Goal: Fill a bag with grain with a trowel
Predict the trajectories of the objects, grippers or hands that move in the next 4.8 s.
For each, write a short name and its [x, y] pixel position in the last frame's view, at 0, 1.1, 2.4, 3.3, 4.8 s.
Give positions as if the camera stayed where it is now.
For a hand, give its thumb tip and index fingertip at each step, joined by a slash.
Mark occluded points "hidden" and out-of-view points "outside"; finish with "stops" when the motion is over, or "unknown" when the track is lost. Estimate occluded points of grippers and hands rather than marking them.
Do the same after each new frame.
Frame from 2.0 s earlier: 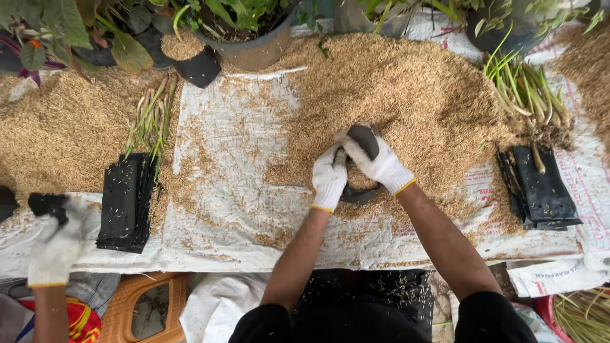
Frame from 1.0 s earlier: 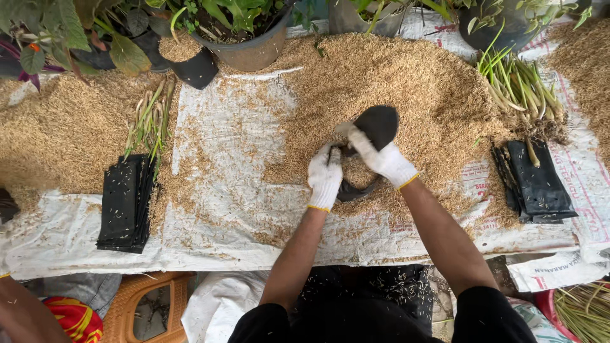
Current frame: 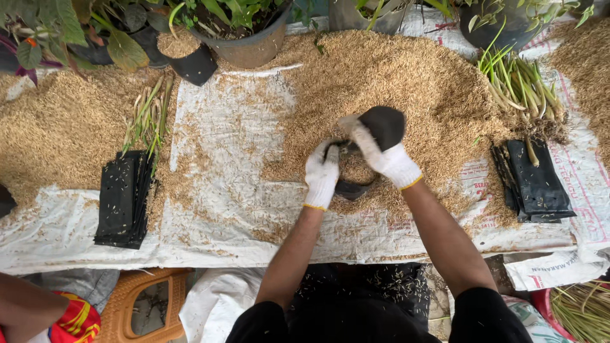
black hand trowel: [373, 134] [384, 132] [371, 133] [382, 131] [352, 139]
left hand: [337, 143]/[341, 136] [343, 147]/[345, 136] [351, 139]/[354, 135] [352, 140]/[359, 137] [336, 142]/[337, 136]
right hand: [350, 129]/[351, 137] [362, 121]/[358, 129] [348, 124]/[350, 121] [363, 119]/[359, 135] [331, 130]/[333, 130]

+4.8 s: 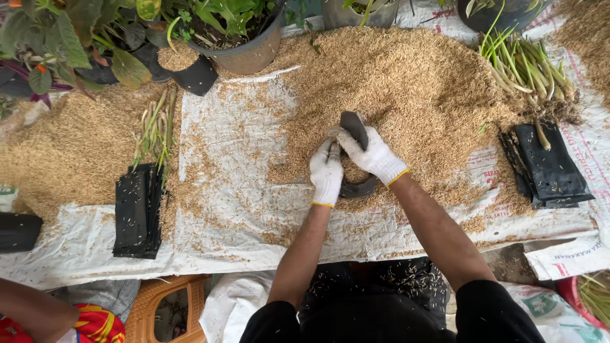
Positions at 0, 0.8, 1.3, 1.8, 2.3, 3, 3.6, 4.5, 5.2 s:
black hand trowel: [352, 134] [357, 132] [377, 127] [357, 135] [377, 132] [395, 109] [403, 96] [431, 224] [414, 170]
left hand: [336, 138]/[338, 132] [348, 129]/[347, 128] [341, 138]/[349, 132] [348, 141]/[345, 135] [351, 138]/[357, 133] [349, 140]/[346, 127] [385, 142]/[375, 132] [345, 158]/[350, 143] [346, 168]/[344, 145]
right hand: [330, 126]/[333, 126] [342, 127]/[347, 141] [356, 119]/[356, 135] [338, 129]/[337, 133] [354, 125]/[355, 132] [362, 109]/[355, 102] [371, 124]/[377, 121] [440, 243]/[452, 248] [410, 180]/[424, 182]

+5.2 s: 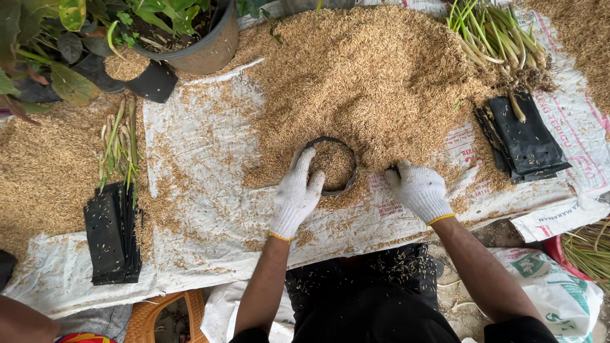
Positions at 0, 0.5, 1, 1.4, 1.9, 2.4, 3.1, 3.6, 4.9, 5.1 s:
black hand trowel: [389, 164] [396, 158] [379, 159] [357, 169] [354, 159] [362, 147] [409, 210] [378, 165] [351, 168] [353, 161]
left hand: [319, 173]/[313, 149] [319, 176]/[309, 150] [314, 182]/[286, 162] [303, 166]/[290, 158] [308, 170]/[289, 155] [316, 174]/[291, 156] [318, 181]/[289, 160] [318, 176]/[290, 156] [314, 178]/[290, 159] [314, 172]/[292, 155]
right hand: [386, 174]/[401, 174] [404, 174]/[416, 168] [393, 173]/[407, 168] [368, 171]/[387, 177] [375, 165]/[394, 161] [392, 159]/[406, 154] [428, 228]/[434, 234] [376, 182]/[388, 185] [368, 181]/[380, 168] [371, 175]/[381, 162]

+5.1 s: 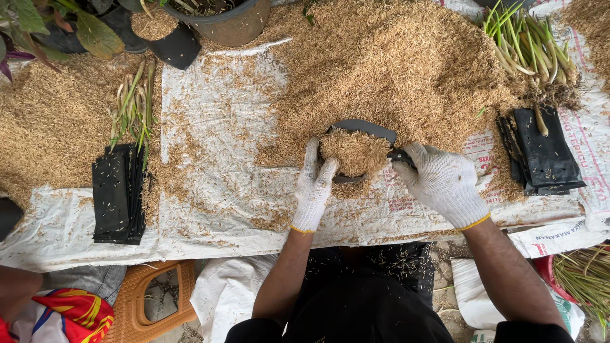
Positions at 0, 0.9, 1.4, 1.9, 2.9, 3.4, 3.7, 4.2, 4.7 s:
black hand trowel: [377, 151] [437, 67] [373, 111] [367, 117] [373, 114] [362, 120] [349, 120] [373, 118] [353, 123]
left hand: [333, 157]/[313, 138] [348, 150]/[330, 120] [342, 133]/[332, 113] [340, 132]/[343, 119] [342, 132]/[343, 124] [345, 125]/[350, 118] [344, 128]/[347, 125] [349, 125]/[355, 118] [345, 129]/[349, 125]
right hand: [393, 166]/[406, 155] [410, 90]/[411, 81] [347, 107]/[349, 93] [345, 110]/[344, 118] [351, 100]/[346, 111] [349, 118]/[350, 106] [338, 115]/[340, 130] [355, 108]/[353, 121] [337, 115]/[335, 122]

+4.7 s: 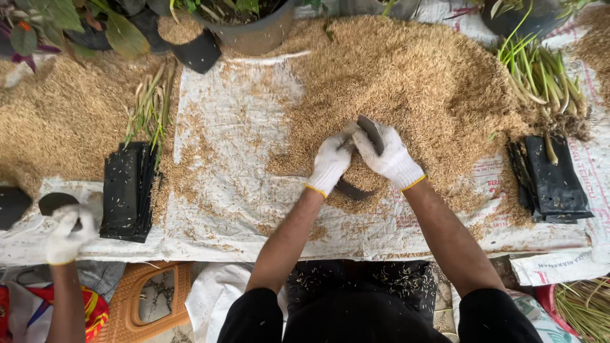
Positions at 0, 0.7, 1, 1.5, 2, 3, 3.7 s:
black hand trowel: [368, 137] [383, 138] [377, 129] [401, 137] [386, 136] [377, 138] [400, 133]
right hand: [352, 129]/[350, 136] [363, 131]/[361, 131] [353, 125]/[353, 131] [377, 129]/[374, 127] [370, 129]/[368, 133] [363, 133]/[363, 134] [374, 122]/[372, 131]

